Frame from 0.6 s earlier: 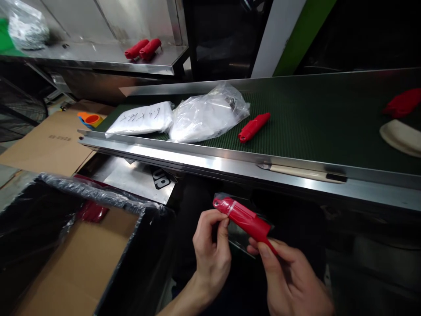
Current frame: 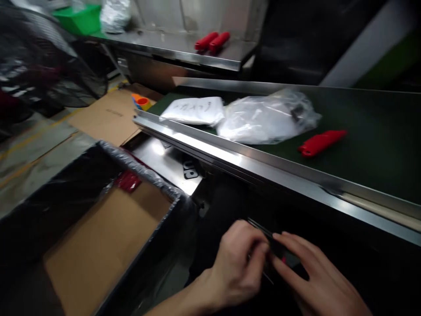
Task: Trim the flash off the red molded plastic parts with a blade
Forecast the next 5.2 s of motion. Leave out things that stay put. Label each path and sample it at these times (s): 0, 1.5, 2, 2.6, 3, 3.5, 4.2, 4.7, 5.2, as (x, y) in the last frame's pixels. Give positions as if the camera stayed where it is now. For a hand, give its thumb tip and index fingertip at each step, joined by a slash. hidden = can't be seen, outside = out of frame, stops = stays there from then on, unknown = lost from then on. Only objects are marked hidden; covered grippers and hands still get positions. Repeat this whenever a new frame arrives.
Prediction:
red molded plastic part: (322, 142) (322, 142) (322, 142) (338, 124) (264, 178) (220, 196) (242, 216) (287, 238) (305, 237)
small clear plastic bag: hidden hidden hidden hidden hidden hidden (277, 223) (273, 215) (271, 208)

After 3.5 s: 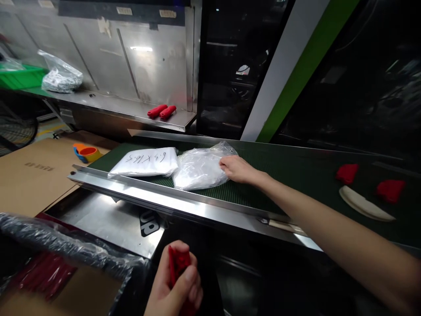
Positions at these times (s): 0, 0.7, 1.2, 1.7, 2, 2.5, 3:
red molded plastic part: (180, 265) (208, 281) (250, 292) (263, 283) (249, 288) (245, 269) (228, 290)
small clear plastic bag: hidden (236, 279) (234, 268) (232, 259) (234, 258) (225, 253) (214, 261)
left hand: (196, 259)/(185, 243) (232, 279)/(221, 273) (243, 299)/(244, 265) (228, 261)/(227, 264) (228, 259)/(228, 265) (224, 275)/(227, 274) (210, 271)/(213, 277)
right hand: (215, 170)/(219, 169) (245, 276)/(246, 293) (257, 302)/(250, 289) outside outside (272, 304)/(269, 292) outside/(245, 313)

